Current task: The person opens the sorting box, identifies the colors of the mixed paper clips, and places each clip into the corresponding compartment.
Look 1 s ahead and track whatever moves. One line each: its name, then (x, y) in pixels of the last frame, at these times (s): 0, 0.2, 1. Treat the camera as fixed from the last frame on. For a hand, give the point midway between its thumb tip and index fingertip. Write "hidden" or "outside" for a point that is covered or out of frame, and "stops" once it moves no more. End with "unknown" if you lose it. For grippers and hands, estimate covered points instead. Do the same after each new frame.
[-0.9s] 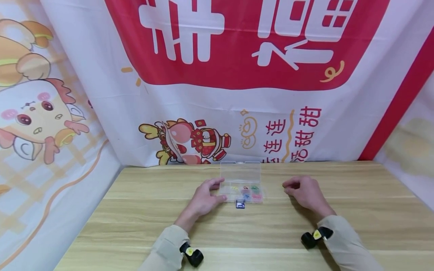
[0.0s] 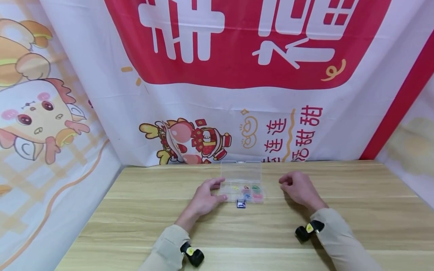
small paper clip: (280, 183) (280, 183) (248, 178)
right hand: (277, 184) (277, 184) (245, 178)

